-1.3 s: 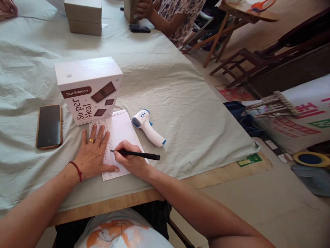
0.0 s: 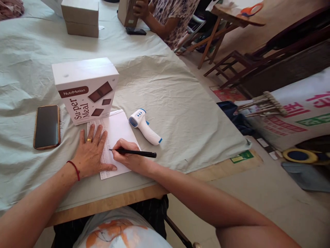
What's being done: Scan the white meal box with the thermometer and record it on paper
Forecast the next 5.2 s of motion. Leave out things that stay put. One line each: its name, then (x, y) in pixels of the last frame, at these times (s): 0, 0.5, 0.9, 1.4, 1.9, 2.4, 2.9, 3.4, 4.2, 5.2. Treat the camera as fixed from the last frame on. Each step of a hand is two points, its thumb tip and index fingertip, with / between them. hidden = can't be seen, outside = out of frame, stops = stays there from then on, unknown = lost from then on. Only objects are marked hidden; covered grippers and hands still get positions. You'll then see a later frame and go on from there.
black pen: (134, 152) (133, 153) (133, 152) (134, 151) (134, 151) (135, 151) (135, 151) (137, 150) (123, 142) (120, 138)
right hand: (115, 151)/(116, 154) (115, 152)/(116, 155) (114, 151)/(116, 154) (116, 151)/(116, 153) (115, 151)/(116, 153) (116, 151)/(117, 153) (116, 150)/(118, 152) (117, 149)/(118, 151) (120, 143)/(117, 127) (117, 177)/(108, 151)

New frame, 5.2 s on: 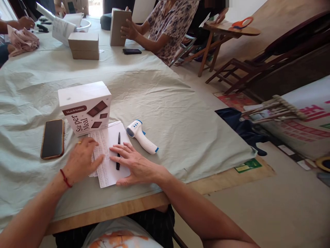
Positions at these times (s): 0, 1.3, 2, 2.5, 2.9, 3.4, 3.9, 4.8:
white Super Meal box: (86, 108) (86, 108) (86, 108) (87, 107) (89, 106) (96, 113) stops
white and blue infrared thermometer: (141, 136) (141, 136) (141, 136) (141, 136) (141, 136) (141, 136) (138, 133) (115, 140)
left hand: (102, 157)/(99, 146) (95, 148)/(91, 156) (91, 144)/(86, 151) unknown
right hand: (117, 186)/(109, 160) (113, 178)/(108, 157) (109, 173)/(107, 154) (111, 174)/(108, 155) (110, 174)/(107, 155) (111, 172)/(109, 157) (138, 141)/(139, 132) (111, 148)/(112, 148)

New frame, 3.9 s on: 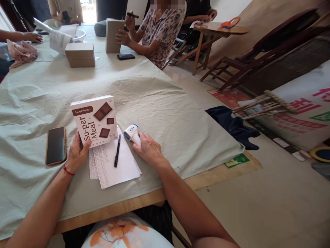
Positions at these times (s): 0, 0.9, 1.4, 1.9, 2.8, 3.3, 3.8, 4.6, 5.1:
white Super Meal box: (95, 122) (95, 121) (95, 120) (94, 120) (96, 122) (96, 121) (84, 113) (86, 115) (86, 115)
white and blue infrared thermometer: (135, 136) (113, 145) (113, 145) (112, 145) (130, 133) (137, 132) (139, 141) stops
black pen: (118, 150) (118, 150) (118, 150) (118, 150) (118, 150) (118, 150) (118, 150) (111, 159) (138, 160)
left hand: (90, 140)/(86, 130) (90, 140)/(87, 130) (90, 140)/(87, 130) (91, 140)/(87, 132) (93, 143)/(85, 131) (93, 146)/(88, 136) (89, 140)/(80, 132) (96, 153)/(96, 151) (112, 180)/(112, 155)
right hand: (135, 143)/(136, 135) (111, 153)/(112, 152) (110, 152)/(109, 152) (110, 153)/(110, 153) (128, 142)/(129, 135) (131, 137)/(125, 130) (120, 151)/(113, 144) (123, 155)/(120, 155) (127, 151)/(121, 153)

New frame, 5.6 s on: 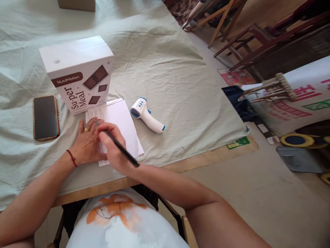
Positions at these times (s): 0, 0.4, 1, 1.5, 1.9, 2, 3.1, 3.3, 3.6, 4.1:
black pen: (121, 148) (138, 144) (132, 144) (131, 145) (132, 145) (132, 145) (133, 146) stops
left hand: (112, 154)/(110, 129) (110, 155)/(109, 127) (104, 146)/(108, 128) stops
right hand: (102, 135)/(101, 132) (116, 141)/(116, 140) (113, 143)/(111, 146) (113, 143)/(111, 146) (114, 143)/(112, 146) (114, 142)/(112, 146) (115, 142)/(113, 146) stops

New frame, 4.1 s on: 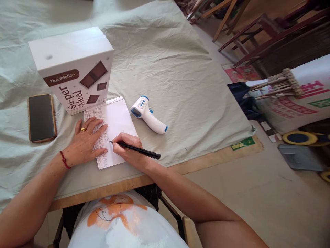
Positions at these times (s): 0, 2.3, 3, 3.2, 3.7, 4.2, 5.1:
white Super Meal box: (73, 70) hidden (95, 90) stops
white and blue infrared thermometer: (147, 116) (147, 116) (141, 110) (144, 102) (124, 119) (123, 121) (131, 121)
black pen: (136, 149) (126, 136) stops
right hand: (117, 144)/(114, 147) (111, 147)/(109, 128) (143, 120)/(144, 111) (143, 114)/(143, 105) (119, 128)/(116, 130) (116, 129)/(115, 132) (121, 134)/(119, 132)

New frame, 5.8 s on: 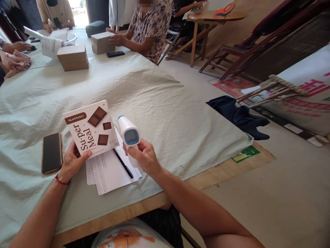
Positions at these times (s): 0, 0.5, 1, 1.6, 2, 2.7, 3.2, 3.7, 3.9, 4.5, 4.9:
white Super Meal box: (92, 130) (69, 121) (73, 120) (78, 120) stops
white and blue infrared thermometer: (130, 138) (132, 132) (135, 134) (129, 136) (128, 143) stops
black pen: (123, 163) (123, 163) (123, 163) (123, 163) (123, 163) (137, 166) (132, 162) (132, 173) stops
left hand: (92, 151)/(86, 139) (79, 141)/(65, 131) unknown
right hand: (125, 147)/(123, 144) (129, 135)/(130, 137) (133, 145)/(131, 146) (129, 142)/(132, 139) (118, 153)/(119, 148) (120, 157)/(113, 154) (113, 168)/(114, 166) (112, 171)/(114, 175) stops

